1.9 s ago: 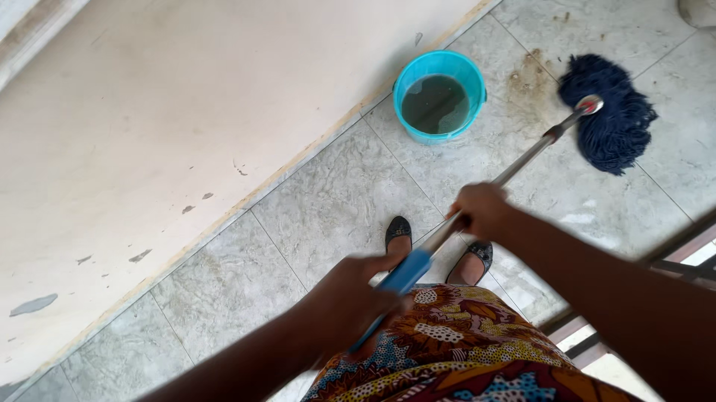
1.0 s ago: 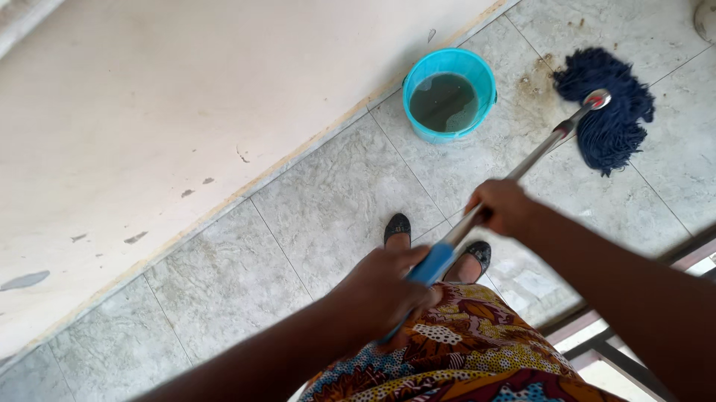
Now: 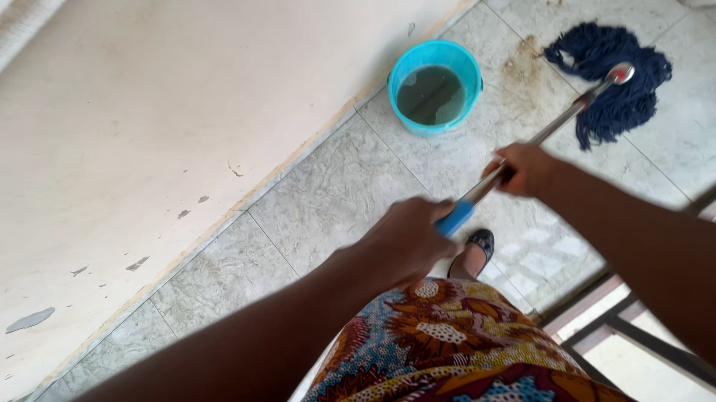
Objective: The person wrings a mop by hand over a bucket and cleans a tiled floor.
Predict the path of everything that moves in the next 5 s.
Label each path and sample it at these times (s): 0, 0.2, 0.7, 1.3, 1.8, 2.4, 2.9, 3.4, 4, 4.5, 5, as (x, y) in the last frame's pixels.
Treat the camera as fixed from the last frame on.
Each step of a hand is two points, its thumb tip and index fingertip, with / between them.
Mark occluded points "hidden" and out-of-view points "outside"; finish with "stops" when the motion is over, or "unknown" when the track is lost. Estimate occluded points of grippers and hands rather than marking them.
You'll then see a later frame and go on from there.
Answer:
blue string mop with metal handle: (584, 102) (612, 109) (550, 184) outside outside (513, 366) (597, 332) (535, 400) (541, 328) (556, 323) (418, 347)
left hand: (453, 259)/(450, 206) (478, 265)/(484, 206) (339, 333)/(356, 301) (614, 281)/(608, 225) (495, 391)/(506, 323) outside outside/(392, 335) outside outside/(360, 393) outside outside
right hand: (494, 159)/(493, 165) (555, 156)/(541, 160) (439, 235)/(431, 241) (652, 187)/(642, 193) (571, 270)/(551, 275) (417, 338)/(410, 341) (500, 281)/(487, 283) (424, 326)/(414, 330) (460, 281)/(450, 284) (500, 315)/(490, 319) (364, 334)/(362, 335)

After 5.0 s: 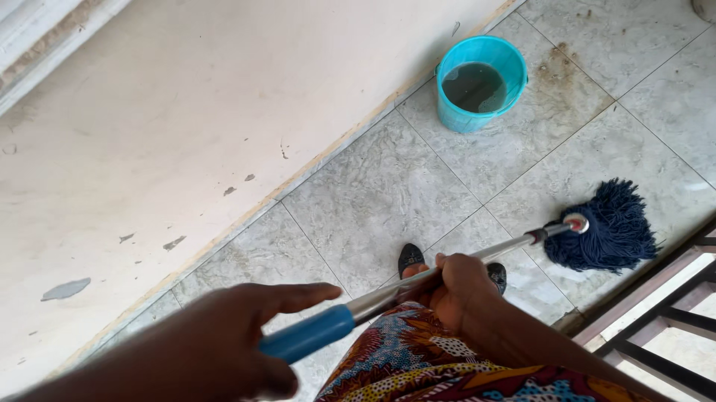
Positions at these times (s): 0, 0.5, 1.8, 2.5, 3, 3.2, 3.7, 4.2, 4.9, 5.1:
blue string mop with metal handle: (537, 236) (554, 162) (512, 190) (574, 132) (545, 121) (614, 57) outside (666, 25) (596, 83) (644, 18)
left hand: (284, 387)/(325, 313) (385, 307)/(396, 253) (425, 355)/(415, 296) (462, 313)/(457, 259) (426, 332)/(415, 281) (543, 231)/(517, 197) outside/(705, 40) (615, 182)/(565, 155) (524, 226)/(506, 220) (623, 139)/(594, 148)
right hand: (447, 261)/(438, 269) (471, 192)/(462, 201) (429, 257)/(434, 259) (490, 196)/(487, 205) (465, 198)/(470, 203) (535, 142)/(533, 148) (645, 39)/(641, 48) (562, 116)/(556, 125) (518, 160)/(505, 165) (564, 107)/(557, 115)

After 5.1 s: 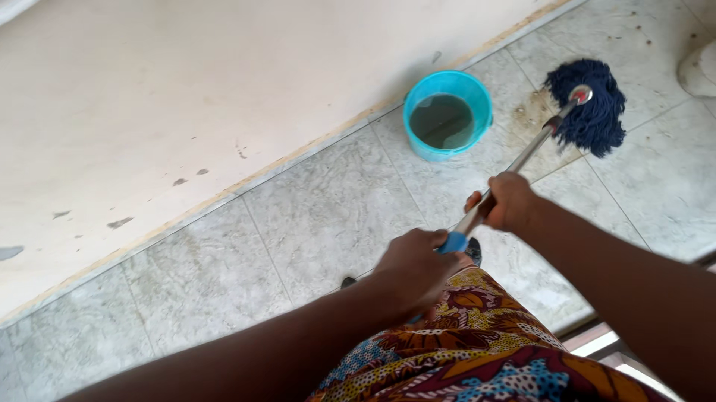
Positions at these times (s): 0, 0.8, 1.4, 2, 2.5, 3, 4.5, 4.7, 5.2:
blue string mop with metal handle: (553, 124) (614, 88) (428, 217) (561, 85) (707, 4) (623, 94) (610, 64) (604, 76) (519, 162)
left hand: (467, 257)/(457, 251) (547, 196)/(542, 210) outside/(268, 380) (458, 201)/(449, 196) (678, 102)/(658, 110) (592, 168)/(567, 175) (593, 200)/(571, 198) (573, 220)/(558, 220) (367, 361)/(363, 334)
right hand: (496, 180)/(489, 186) (543, 139)/(539, 141) (353, 278)/(389, 276) (473, 146)/(471, 153) (618, 77)/(614, 85) (508, 176)/(507, 181) (536, 156)/(538, 159) (528, 163)/(530, 165) (424, 260)/(472, 244)

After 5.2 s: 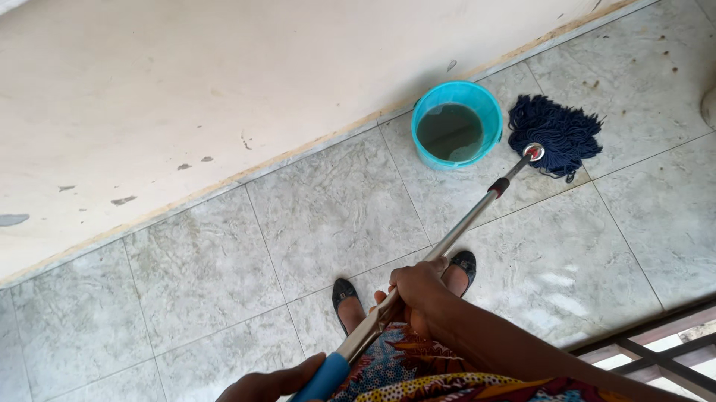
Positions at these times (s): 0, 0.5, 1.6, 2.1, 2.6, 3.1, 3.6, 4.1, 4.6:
blue string mop with metal handle: (499, 186) (611, 140) (605, 206) (506, 252) (335, 300) (479, 223) (497, 222) (502, 231) (569, 167)
left hand: (321, 372)/(325, 343) (466, 257)/(463, 221) (492, 302)/(483, 287) (323, 383)/(341, 337) outside (358, 371)/(359, 362) outside/(386, 382) (363, 399)/(367, 373) (466, 282)/(456, 281)
right hand: (396, 273)/(447, 260) (500, 189)/(496, 193) (520, 229)/(521, 231) (422, 275)/(425, 277) (308, 298)/(315, 299) (459, 234)/(460, 230) (448, 246)/(451, 246) (423, 239)/(422, 243) (499, 183)/(494, 191)

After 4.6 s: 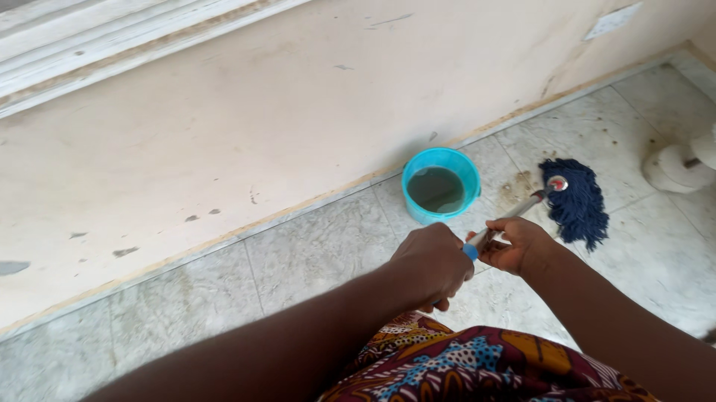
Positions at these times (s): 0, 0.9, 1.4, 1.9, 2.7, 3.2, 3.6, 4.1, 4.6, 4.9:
blue string mop with metal handle: (538, 197) (592, 112) (712, 61) outside (666, 55) (540, 93) (476, 139) (431, 229) (397, 247) (280, 295)
left hand: (470, 271)/(462, 275) (566, 136)/(555, 146) (667, 49)/(645, 61) (672, 30)/(648, 44) (635, 53)/(618, 70) (507, 104)/(499, 126) (418, 172)/(416, 188) (321, 310)/(330, 307) (282, 352)/(283, 353) outside/(84, 390)
right hand: (488, 223)/(485, 232) (556, 155)/(546, 164) (619, 87)/(603, 98) (613, 78)/(607, 87) (595, 106)/(590, 118) (523, 140)/(523, 153) (462, 182)/(462, 192) (393, 257)/(395, 262) (406, 267)/(402, 273) (290, 307)/(289, 310)

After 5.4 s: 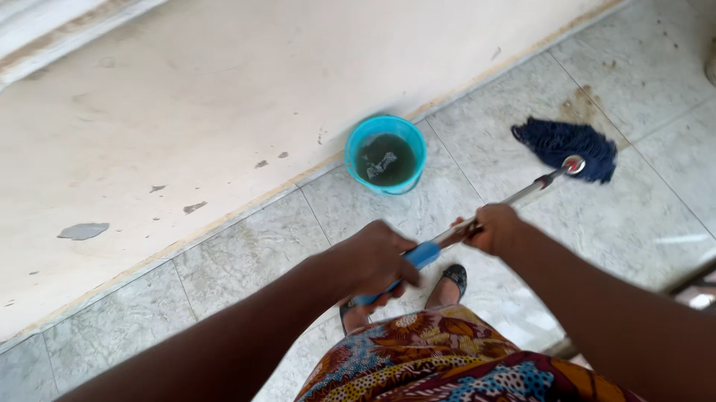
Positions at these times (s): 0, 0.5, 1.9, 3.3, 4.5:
blue string mop with metal handle: (544, 182) (669, 231) (689, 248) (525, 330) (455, 242)
left hand: (422, 279)/(422, 267) (554, 302)/(536, 297) (611, 365)/(579, 344) (357, 388)/(379, 357) outside
right hand: (482, 210)/(474, 218) (577, 251)/(564, 256) (605, 275)/(593, 280) (483, 297)/(471, 302) (436, 266)/(441, 270)

